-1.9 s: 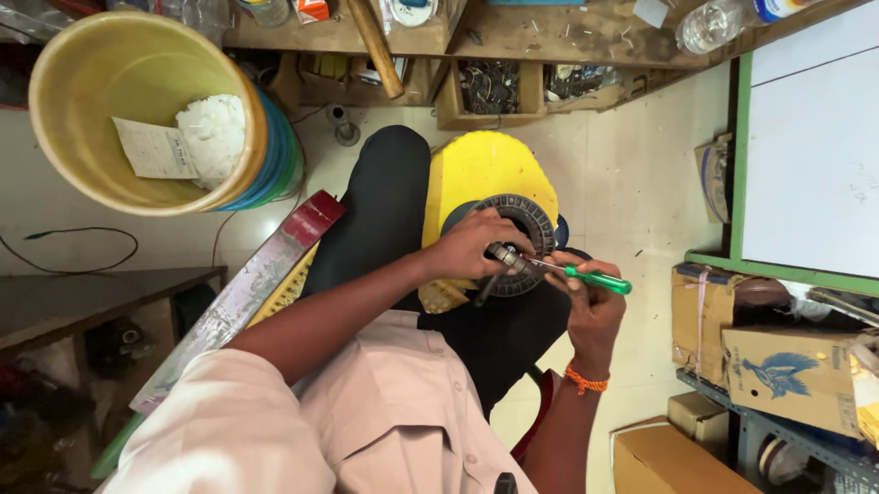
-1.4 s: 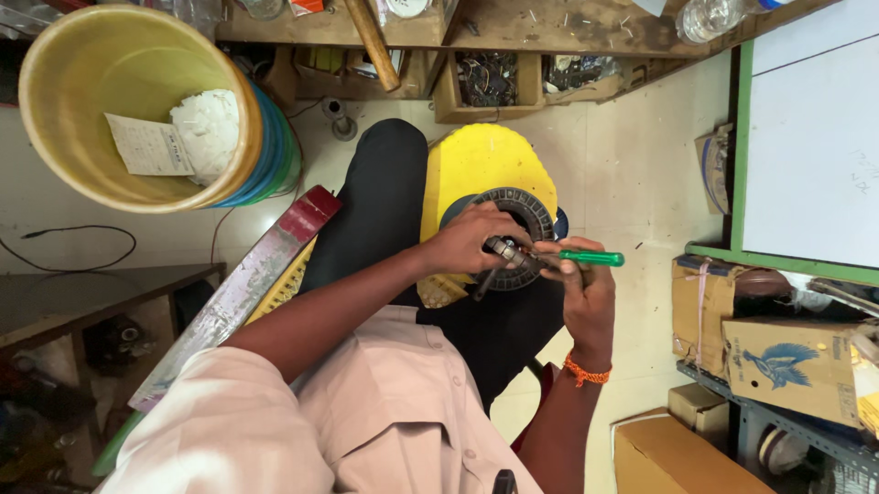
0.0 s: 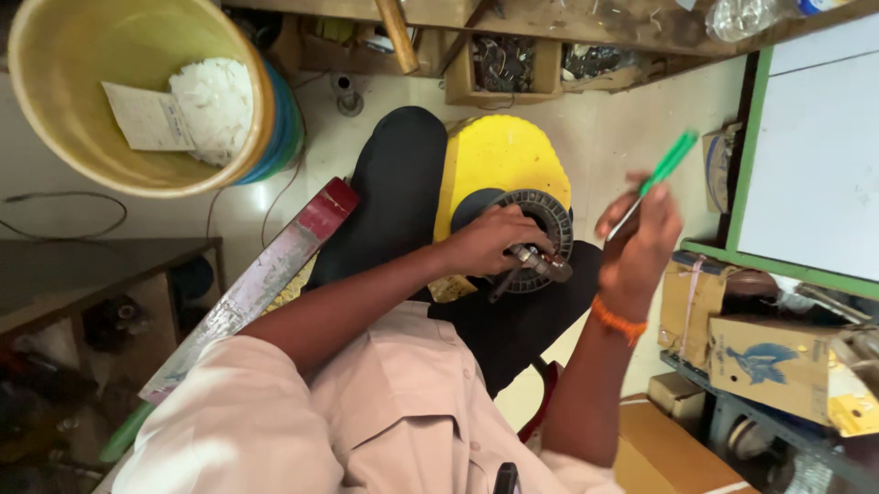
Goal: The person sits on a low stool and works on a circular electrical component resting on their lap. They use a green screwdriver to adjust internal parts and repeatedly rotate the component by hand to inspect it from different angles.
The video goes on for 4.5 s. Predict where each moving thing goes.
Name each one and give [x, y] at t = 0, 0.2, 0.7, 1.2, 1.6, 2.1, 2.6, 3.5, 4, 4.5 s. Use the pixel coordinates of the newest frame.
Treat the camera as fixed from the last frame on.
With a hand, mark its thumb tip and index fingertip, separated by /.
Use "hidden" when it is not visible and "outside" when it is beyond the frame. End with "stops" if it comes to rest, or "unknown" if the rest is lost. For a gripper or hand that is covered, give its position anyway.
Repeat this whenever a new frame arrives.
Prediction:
green-handled screwdriver: [655, 180] [656, 10] hidden hidden hidden hidden hidden hidden hidden hidden
metal fan stator with shaft: [534, 261] [540, 265] [538, 262] [530, 251] [543, 232] [549, 237] [554, 235] [550, 239] [550, 231] [555, 232]
left hand: [522, 269]/[549, 253] [521, 270]/[548, 257] [517, 264]/[547, 249] [517, 255]/[550, 239] [532, 241]/[552, 213] [532, 238]/[552, 216] [534, 234]/[545, 219] [525, 272]/[522, 261] [543, 255]/[544, 252] [551, 241]/[549, 238]
right hand: [665, 185]/[634, 178] [660, 33]/[629, 43] [594, 63]/[594, 56] [612, 249]/[604, 240] [590, 258]/[585, 248] [556, 281]/[559, 268] [539, 279]/[536, 270] [549, 291]/[549, 284] [573, 220]/[576, 220] [596, 216]/[601, 215]

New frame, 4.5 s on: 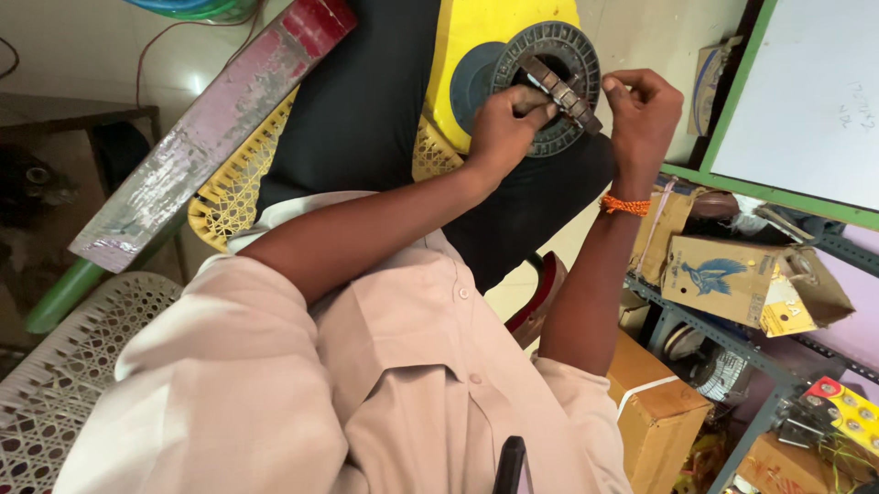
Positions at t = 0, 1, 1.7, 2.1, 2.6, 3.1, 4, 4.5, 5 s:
metal fan stator with shaft: [560, 95] [566, 101] [566, 94] [556, 87] [560, 90] [573, 109] [573, 101] [563, 92] [561, 88]
left hand: [555, 105]/[551, 103] [560, 119]/[619, 66] [522, 137]/[534, 136] [537, 134]/[531, 120] [547, 112]/[540, 104] [567, 126]/[621, 74] [570, 122]/[617, 87] [529, 143]/[541, 139] [539, 141]/[540, 131]
right hand: [605, 81]/[609, 81] [611, 134]/[608, 135] [533, 162]/[538, 159] [570, 136]/[576, 135] [590, 73]/[593, 71] [627, 115]/[626, 117] [575, 145]/[577, 143] [537, 160]/[545, 160] [585, 134]/[592, 138]

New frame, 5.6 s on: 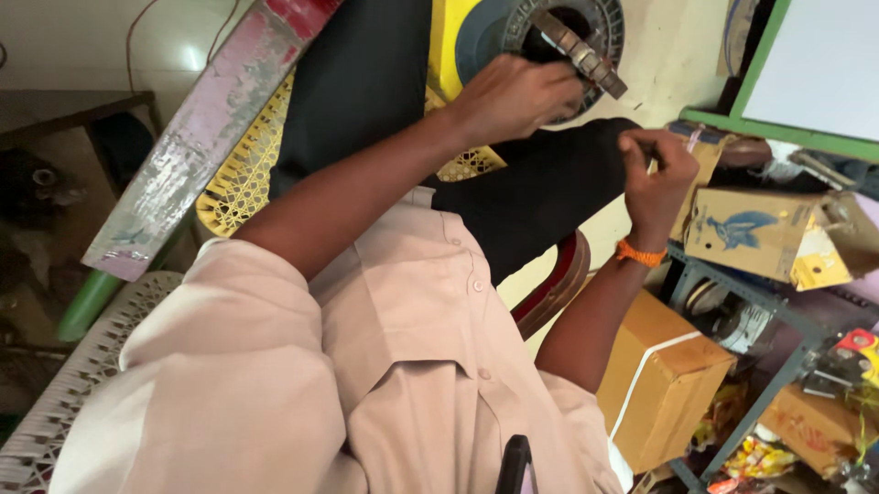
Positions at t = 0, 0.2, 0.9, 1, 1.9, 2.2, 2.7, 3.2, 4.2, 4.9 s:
metal fan stator with shaft: [578, 54] [581, 54] [566, 58] [566, 58] [570, 53] [574, 53] [575, 53] [580, 51] [592, 69] [584, 69]
left hand: [569, 114]/[568, 102] [566, 103]/[569, 95] [528, 100]/[537, 89] [534, 103]/[533, 91] [502, 137]/[518, 126] [508, 156]/[523, 144] [532, 109]/[546, 100] [555, 82]/[543, 73] [584, 53]/[669, 24] [582, 75]/[620, 69]
right hand: [626, 138]/[634, 141] [649, 115]/[658, 114] [644, 160]/[645, 162] [651, 173]/[647, 176] [582, 99]/[560, 88] [574, 102]/[571, 94] [571, 142]/[566, 136] [626, 27]/[629, 35] [694, 92]/[685, 95] [543, 135]/[542, 126]

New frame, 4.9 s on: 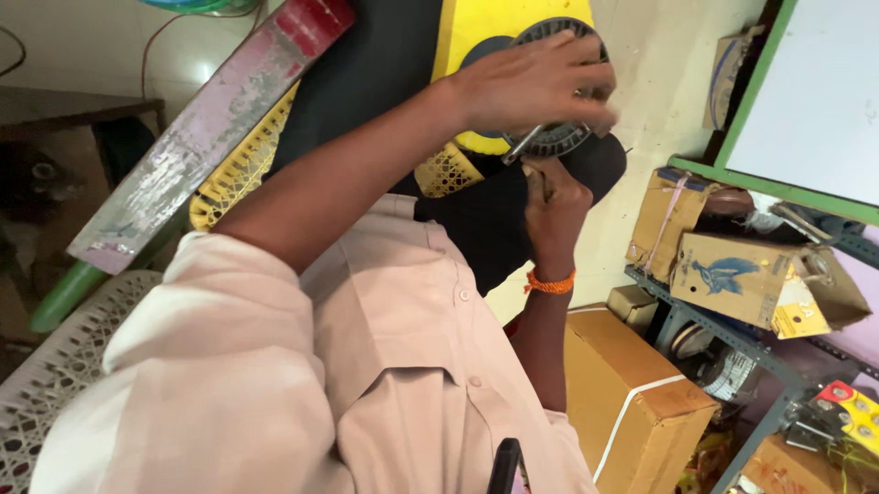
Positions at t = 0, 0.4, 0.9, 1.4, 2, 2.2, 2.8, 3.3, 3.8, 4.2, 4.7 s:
metal fan stator with shaft: [570, 110] [564, 92] [562, 89] [567, 93] [577, 110] [574, 102] [577, 111] [569, 94] [568, 93] [569, 96] [581, 110]
left hand: [568, 115]/[603, 112] [519, 151]/[533, 144] [548, 133]/[548, 121] [550, 119]/[549, 114] [566, 110]/[634, 70] [568, 107]/[647, 57] [566, 112]/[600, 109] [529, 140]/[532, 133] [550, 118]/[539, 114] [560, 120]/[562, 103] [572, 106]/[653, 69]
right hand: [530, 168]/[530, 159] [542, 179]/[544, 172] [585, 114]/[586, 114] [593, 83]/[589, 85] [639, 112]/[636, 118] [648, 128]/[646, 131] [548, 151]/[549, 143] [560, 166]/[563, 163] [605, 72]/[610, 75] [630, 107]/[631, 110] [640, 148]/[638, 150]

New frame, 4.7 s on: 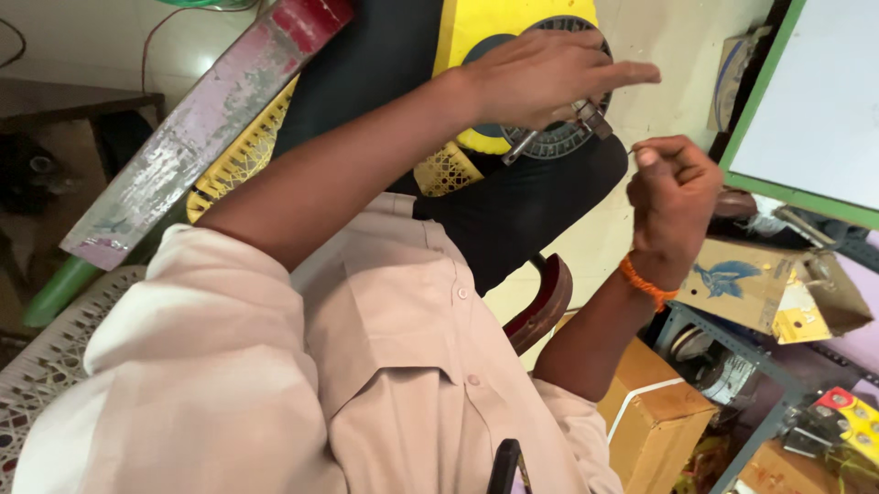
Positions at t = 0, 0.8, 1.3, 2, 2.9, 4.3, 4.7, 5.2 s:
metal fan stator with shaft: [584, 111] [572, 105] [569, 90] [567, 88] [570, 94] [581, 103] stops
left hand: [575, 107]/[658, 70] [570, 105]/[618, 106] [533, 144]/[535, 133] [559, 112]/[554, 113] [560, 105]/[560, 109] [570, 108]/[600, 105] [569, 105]/[601, 102] [570, 109]/[610, 96]
right hand: [643, 150]/[641, 153] [536, 154]/[538, 148] [552, 168]/[554, 162] [599, 76]/[598, 78] [624, 90]/[623, 90] [618, 153]/[617, 152] [558, 166]/[560, 162] [553, 163]/[556, 160]

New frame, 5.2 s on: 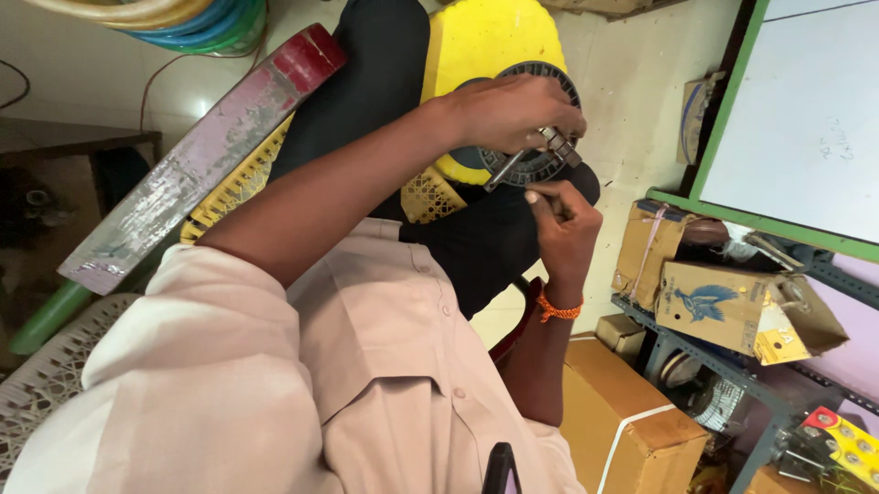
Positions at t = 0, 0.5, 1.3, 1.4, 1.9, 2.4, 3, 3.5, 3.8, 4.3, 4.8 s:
left hand: [543, 145]/[578, 133] [538, 141]/[579, 125] [531, 136]/[556, 128] [531, 138]/[556, 129] [536, 141]/[556, 131] [540, 148]/[559, 132] [534, 148]/[560, 132] [518, 139]/[550, 127] [520, 148]/[550, 125] [518, 146]/[556, 130] [521, 156]/[564, 139]
right hand: [531, 193]/[533, 191] [509, 186]/[511, 178] [531, 166]/[523, 147] [529, 166]/[519, 147] [533, 163]/[516, 159] [552, 151]/[531, 150] [520, 163]/[517, 159] [516, 173]/[513, 168] [514, 175]/[511, 169] [514, 179]/[509, 173] [567, 183]/[554, 181]

